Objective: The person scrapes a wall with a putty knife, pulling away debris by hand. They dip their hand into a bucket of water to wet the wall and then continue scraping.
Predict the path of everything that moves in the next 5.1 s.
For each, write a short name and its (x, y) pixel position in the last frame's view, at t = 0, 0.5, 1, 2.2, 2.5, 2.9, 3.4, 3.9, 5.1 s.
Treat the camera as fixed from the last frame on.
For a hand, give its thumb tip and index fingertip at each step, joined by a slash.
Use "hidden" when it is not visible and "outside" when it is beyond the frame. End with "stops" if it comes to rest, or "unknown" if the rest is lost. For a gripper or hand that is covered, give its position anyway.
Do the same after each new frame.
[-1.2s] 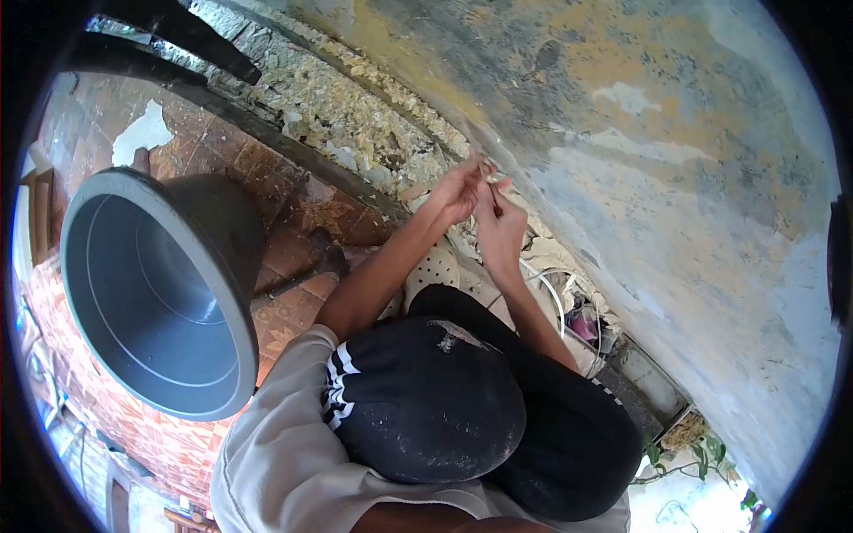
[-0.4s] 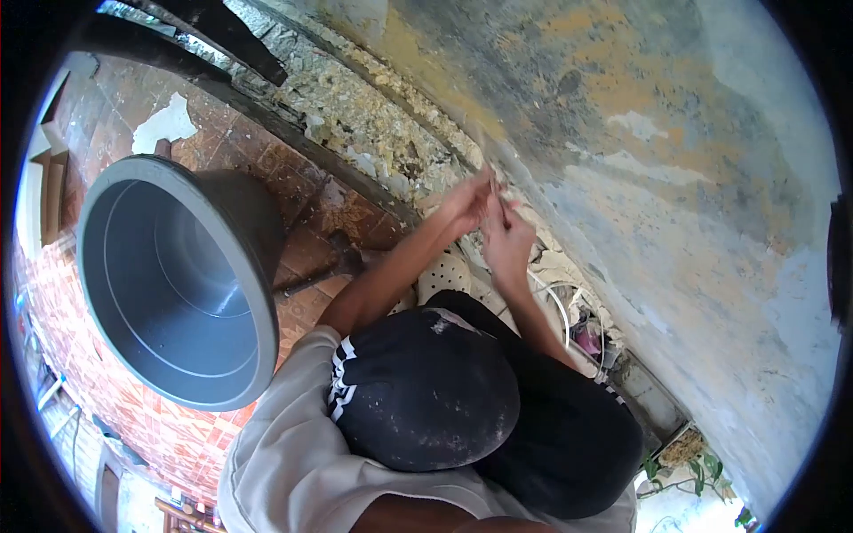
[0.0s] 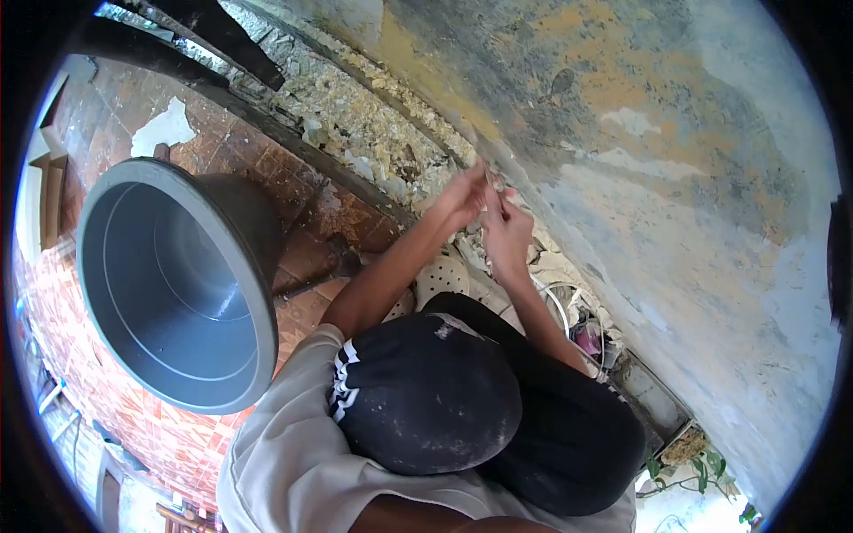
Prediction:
putty knife with black handle: (489, 181) (477, 168) (467, 170) (450, 144) (436, 135) (436, 146) (436, 143) (437, 164) (424, 123)
left hand: (478, 155)/(491, 173) (465, 151)/(479, 166) (461, 148)/(476, 165) (444, 132)/(456, 144) (435, 129)/(451, 140) (425, 125)/(444, 138) (433, 127)/(446, 137) (423, 133)/(440, 142) (427, 295)/(399, 285)
right hand: (491, 195)/(483, 207) (480, 180)/(470, 198) (471, 171)/(461, 184) (454, 138)/(446, 149) (444, 135)/(436, 148) (440, 142)/(432, 153) (443, 147)/(432, 161) (440, 173)/(431, 180) (431, 151)/(440, 132)

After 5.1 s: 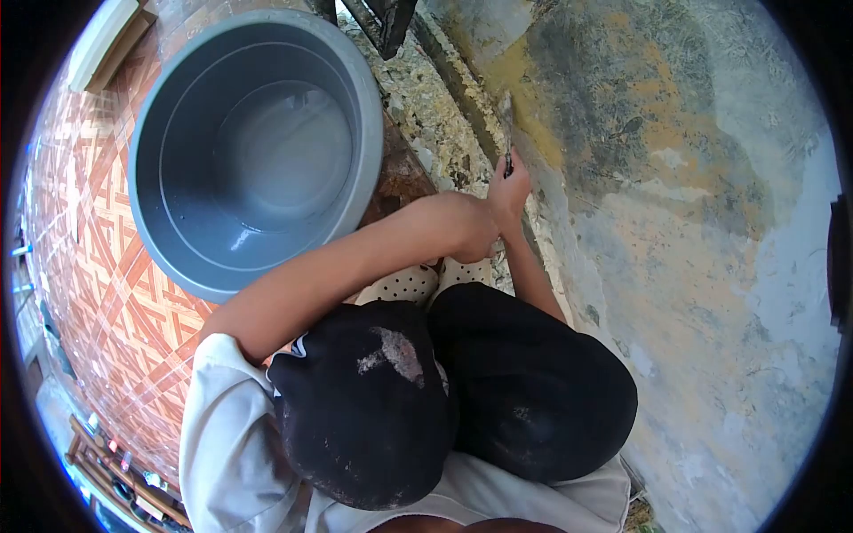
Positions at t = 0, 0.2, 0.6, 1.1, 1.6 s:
putty knife with black handle: (507, 133) (501, 128) (498, 134) (496, 128) (500, 116)
left hand: (487, 255)/(461, 242) (471, 257)/(448, 242) (453, 236)/(442, 220) (454, 230)/(446, 204) (452, 230)/(450, 208)
right hand: (505, 157)/(515, 146) (497, 150)/(507, 140) (486, 154)/(491, 161) (493, 147)/(494, 154) (498, 130)/(505, 124)

